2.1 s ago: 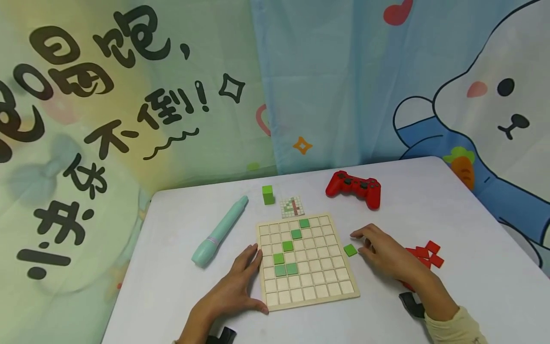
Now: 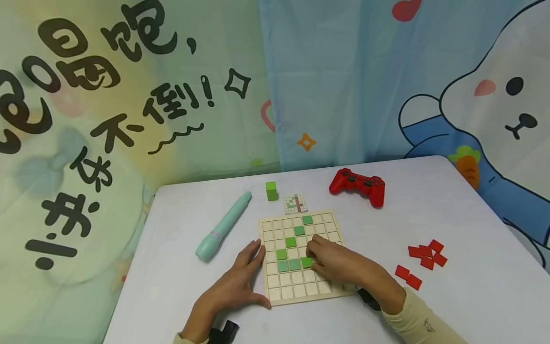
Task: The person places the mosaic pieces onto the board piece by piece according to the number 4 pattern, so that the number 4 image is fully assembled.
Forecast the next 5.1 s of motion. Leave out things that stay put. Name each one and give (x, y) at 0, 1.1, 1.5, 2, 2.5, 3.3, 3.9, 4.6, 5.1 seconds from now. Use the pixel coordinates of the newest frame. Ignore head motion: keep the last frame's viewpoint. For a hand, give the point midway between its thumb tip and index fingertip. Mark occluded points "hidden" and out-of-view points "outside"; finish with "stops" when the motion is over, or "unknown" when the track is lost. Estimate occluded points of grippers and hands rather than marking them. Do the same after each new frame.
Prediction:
right hand: (315, 259) (301, 261) (319, 249) (383, 233) (446, 243) (440, 240) (439, 242) (438, 242) (336, 245)

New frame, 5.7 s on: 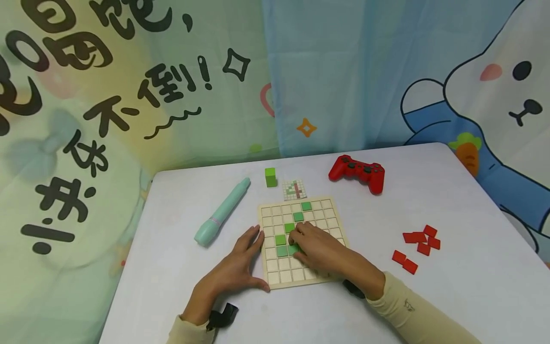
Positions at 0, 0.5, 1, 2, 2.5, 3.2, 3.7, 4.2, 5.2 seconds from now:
red square mosaic tile: (431, 231) (431, 231) (431, 231) (431, 231) (431, 231) (429, 226) (428, 225) (427, 226) (322, 216)
right hand: (298, 248) (298, 248) (300, 248) (415, 220) (439, 228) (435, 230) (433, 228) (432, 229) (328, 216)

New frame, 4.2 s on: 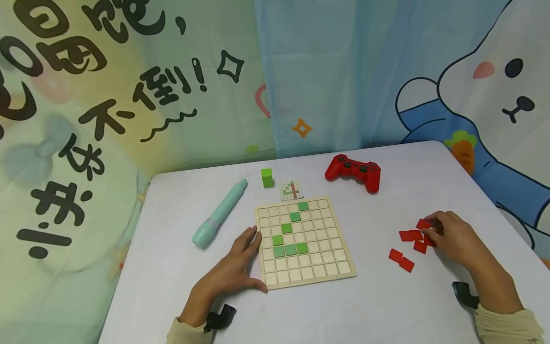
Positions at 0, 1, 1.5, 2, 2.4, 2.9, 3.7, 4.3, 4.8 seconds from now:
red square mosaic tile: (423, 225) (318, 216) (305, 217) stops
right hand: (428, 227) (324, 216) (311, 218) (311, 217) (311, 216) (312, 215) (405, 235) (410, 237) (395, 250)

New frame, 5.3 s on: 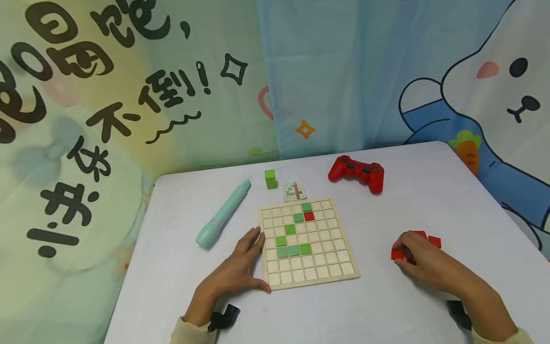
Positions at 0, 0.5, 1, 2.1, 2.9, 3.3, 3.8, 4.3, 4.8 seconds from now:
red square mosaic tile: (397, 254) (347, 227) (310, 226) stops
red square mosaic tile: (411, 266) (411, 266) (411, 266) (411, 266) (409, 262) (391, 249) (333, 228) (314, 234) (314, 236)
right hand: (395, 256) (349, 229) (316, 227) (409, 246) (416, 264) (398, 250) (343, 229) (323, 233) (322, 236)

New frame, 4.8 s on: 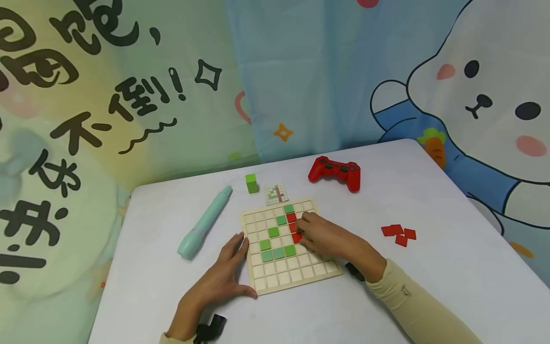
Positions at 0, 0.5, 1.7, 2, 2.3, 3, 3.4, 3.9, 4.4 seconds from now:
red square mosaic tile: (410, 234) (410, 234) (410, 234) (410, 233) (411, 233) (343, 234) (305, 245) (300, 247) (300, 247)
right hand: (304, 237) (307, 235) (409, 231) (411, 234) (411, 234) (347, 235) (310, 246) (305, 246) (380, 227)

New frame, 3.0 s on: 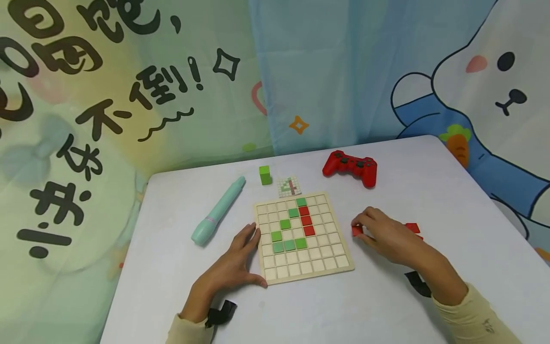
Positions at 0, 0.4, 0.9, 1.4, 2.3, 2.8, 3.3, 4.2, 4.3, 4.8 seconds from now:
red square mosaic tile: (357, 230) (317, 240) (311, 241) stops
red square mosaic tile: (402, 229) (402, 229) (402, 229) (402, 229) (380, 224) (319, 249) (315, 252) stops
red square mosaic tile: (412, 227) (412, 227) (412, 227) (412, 227) (412, 227) (412, 227) (412, 227) (412, 227) (412, 227) (367, 230)
right hand: (360, 232) (322, 241) (317, 241) (395, 225) (380, 226) (324, 250) (320, 254) (414, 227) (415, 227) (370, 232)

